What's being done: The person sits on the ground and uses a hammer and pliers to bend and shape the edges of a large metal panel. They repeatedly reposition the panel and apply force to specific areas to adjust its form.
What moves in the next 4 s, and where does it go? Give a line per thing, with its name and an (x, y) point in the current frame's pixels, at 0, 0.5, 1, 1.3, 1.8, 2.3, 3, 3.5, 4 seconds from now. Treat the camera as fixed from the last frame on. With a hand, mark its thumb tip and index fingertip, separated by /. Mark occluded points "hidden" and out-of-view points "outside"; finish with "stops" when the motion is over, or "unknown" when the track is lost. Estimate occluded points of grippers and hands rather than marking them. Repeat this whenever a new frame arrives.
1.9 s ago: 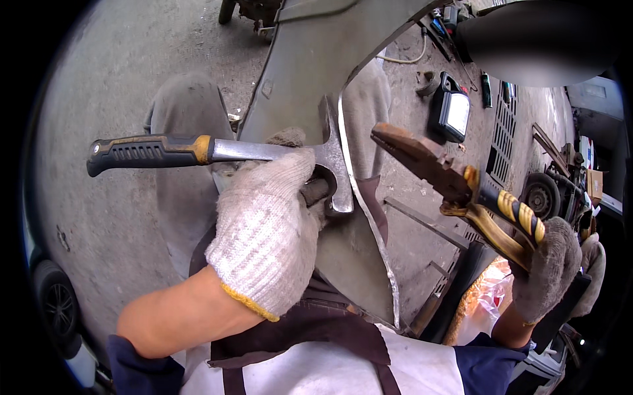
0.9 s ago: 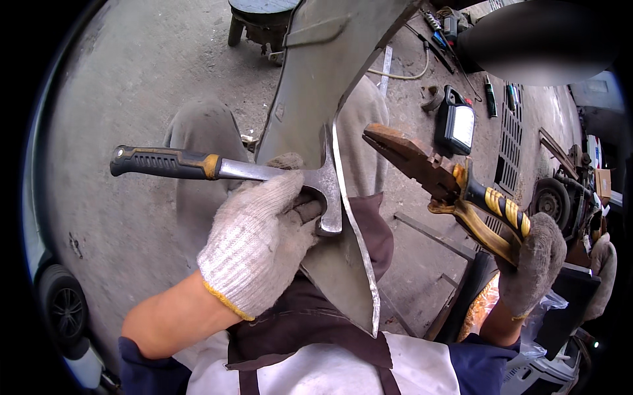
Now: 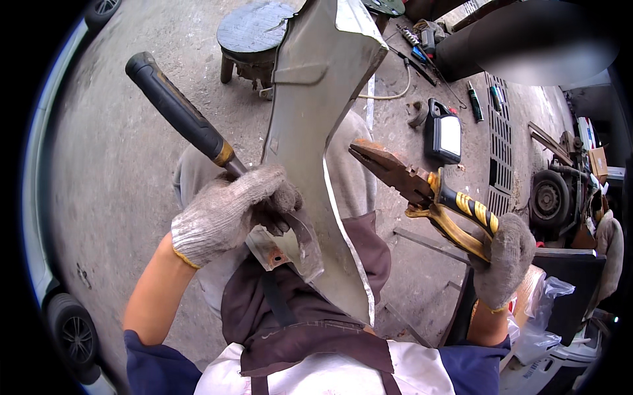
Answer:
hammer with black and yellow handle: (228, 160) (231, 209) (235, 228) (245, 225) (251, 218) (251, 217) (253, 229) (252, 225) (251, 223)
rusty pliers with yellow and black grips: (430, 194) (417, 203) (418, 206) (408, 213) (410, 228) (432, 226) (424, 246) (430, 250) (449, 231)
large grey metal fender panel: (300, 133) (299, 139) (296, 143) (299, 142) (299, 145) (303, 149) stops
left hand: (278, 185)/(288, 192) (307, 239)/(303, 212) (280, 205)/(299, 204) (291, 209)/(307, 203) (296, 195)/(319, 199) (294, 196)/(318, 199) (299, 209)/(317, 209) (300, 209)/(318, 207) (297, 206)/(321, 205)
right hand: (485, 233)/(486, 231) (474, 246)/(489, 231) (475, 247)/(491, 230) (470, 248)/(481, 232) (476, 252)/(480, 235) (486, 259)/(496, 236) (499, 263)/(514, 230) (502, 276)/(523, 243) (529, 263)/(551, 234)

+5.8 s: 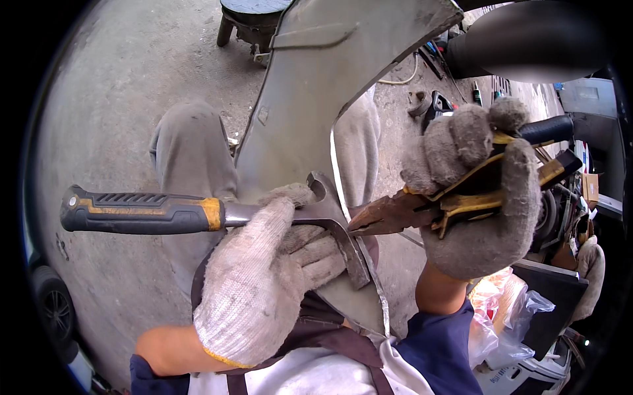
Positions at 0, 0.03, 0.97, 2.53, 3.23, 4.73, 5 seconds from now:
hammer with black and yellow handle: (228, 214) (228, 213) (230, 211) (232, 224) (232, 222) (237, 234) (238, 236)
rusty pliers with yellow and black grips: (455, 197) (462, 197) (451, 200) (466, 197) (500, 202) (488, 228) (485, 233)
large grey metal fender panel: (295, 114) (296, 115) (308, 118) stops
left hand: (284, 199)/(309, 197) (284, 199)/(309, 197) (289, 195)/(313, 195) (293, 208)/(312, 203) (299, 206)/(312, 202) (300, 217)/(314, 208) (304, 218)/(320, 211)
right hand: (528, 156)/(495, 94) (542, 161)/(515, 102) (551, 158)/(547, 119) (538, 181)/(545, 120) (563, 187)/(558, 129) (574, 231)/(578, 166) (562, 229)/(556, 153)

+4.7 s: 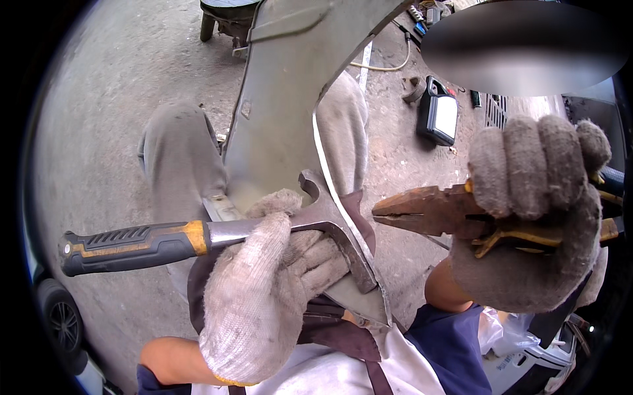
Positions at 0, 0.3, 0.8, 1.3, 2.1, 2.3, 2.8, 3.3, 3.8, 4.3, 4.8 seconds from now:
rusty pliers with yellow and black grips: (485, 219) (480, 226) (473, 220) (467, 223) (482, 240) (472, 239) (488, 262) (476, 247) (491, 225) (492, 264) (483, 271)
right hand: (583, 223)/(586, 146) (571, 221)/(561, 130) (571, 201)/(568, 137) (546, 210)/(554, 153) (581, 250)/(579, 169) (608, 236)/(606, 163) (518, 289)/(531, 209) (562, 275)/(566, 222) (591, 246)/(589, 186) (581, 272)/(564, 215) (566, 278)/(549, 218)

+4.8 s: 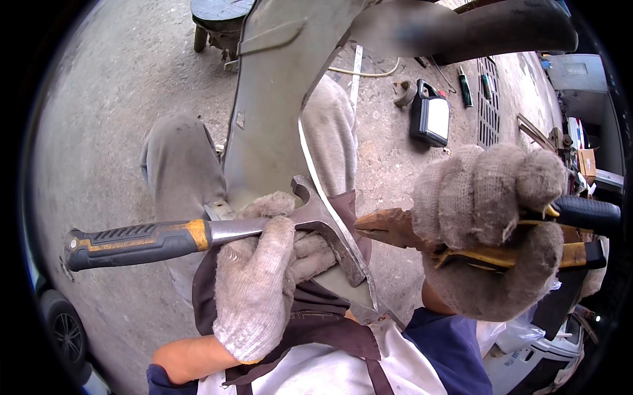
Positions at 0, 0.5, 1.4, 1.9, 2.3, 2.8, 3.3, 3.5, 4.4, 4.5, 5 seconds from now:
hammer with black and yellow handle: (216, 232) (173, 254) (204, 213) (281, 151) (256, 167) (319, 126) (349, 133) (363, 124) (384, 122) (391, 116) (382, 110)
rusty pliers with yellow and black grips: (467, 243) (475, 239) (493, 221) (485, 218) (477, 213) (486, 218) (469, 278) (485, 284) (443, 303) (481, 309) (477, 298)
large grey metal fender panel: (269, 120) (261, 118) (277, 112) (329, 38) (297, 94) (271, 108) (271, 105) (271, 104) (255, 114) (264, 114) (264, 114)
left hand: (282, 220)/(287, 203) (230, 229)/(238, 204) (276, 277)/(277, 269) (340, 245)/(323, 226) (323, 269)/(322, 244) (347, 238)/(333, 237) (361, 238)/(343, 228) (362, 237)/(341, 222) (353, 231)/(339, 219) (363, 229)/(347, 217) (355, 229)/(338, 218)
right hand: (552, 242)/(525, 187) (560, 240)/(529, 182) (565, 209)/(522, 154) (553, 195)/(513, 146) (546, 178)/(499, 144) (560, 187)/(518, 143) (538, 307)/(532, 272) (537, 354)/(545, 305) (479, 374)/(534, 330) (479, 376)/(530, 334) (505, 380)/(554, 331)

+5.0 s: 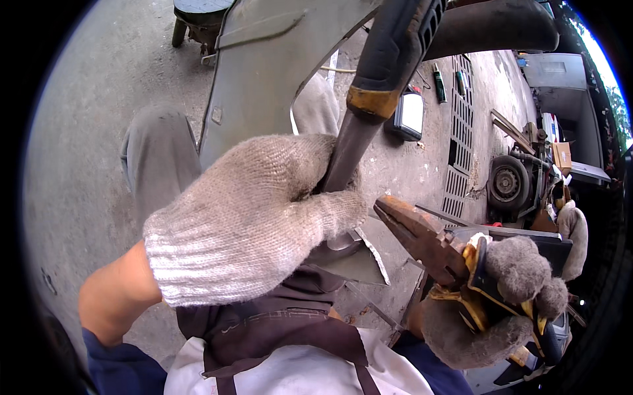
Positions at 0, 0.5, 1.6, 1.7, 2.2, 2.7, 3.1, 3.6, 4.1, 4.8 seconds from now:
hammer with black and yellow handle: (372, 102) (366, 99) (347, 95) (359, 101) (334, 96) (335, 109) (345, 117) (349, 115) stops
rusty pliers with yellow and black grips: (470, 276) (476, 284) (436, 274) (443, 267) (461, 274) (464, 271) (439, 288) (440, 293) (429, 276) (428, 278)
left hand: (347, 217)/(328, 207) (347, 211)/(329, 203) (336, 192)/(308, 184) (344, 195)/(317, 186) (338, 195)/(314, 188) (337, 218)/(318, 202) (337, 216)/(323, 204) (333, 217)/(316, 205) (335, 215)/(320, 201) (337, 217)/(322, 207)
right hand: (508, 350)/(547, 301) (483, 340)/(527, 290) (457, 306)/(509, 269) (480, 307)/(520, 260) (459, 305)/(486, 258) (527, 316)/(552, 258) (463, 338)/(507, 291) (493, 359)/(536, 303) (474, 358)/(519, 299) (458, 345)/(498, 312)

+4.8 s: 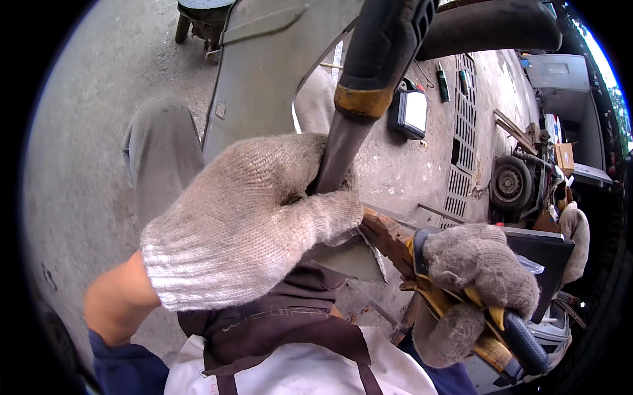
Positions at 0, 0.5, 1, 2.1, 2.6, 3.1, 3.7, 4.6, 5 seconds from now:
hammer with black and yellow handle: (362, 101) (367, 99) (392, 104) (384, 90) (379, 97) (350, 100) (216, 76) (129, 193) (261, 111)
rusty pliers with yellow and black grips: (440, 276) (461, 281) (484, 285) (495, 290) (473, 288) (483, 271) (503, 281) (489, 269) (494, 273)
large grey metal fender panel: (258, 97) (256, 97) (285, 95) (280, 93) (269, 94) (265, 90) (296, 76) (286, 82) (336, 45)
left hand: (345, 211)/(328, 201) (366, 226)/(331, 211) (381, 224)/(354, 210) (373, 216)/(348, 196) (366, 216)/(343, 194) (354, 217)/(330, 199) (289, 186)/(285, 161) (162, 194)/(247, 235) (364, 142)/(336, 203)
right hand: (470, 346)/(512, 312) (496, 337)/(536, 274) (480, 329)/(521, 325) (478, 344)/(524, 295) (479, 338)/(514, 283) (536, 335)/(558, 269) (534, 308)/(545, 252) (517, 272)/(510, 227) (537, 288)/(525, 230)

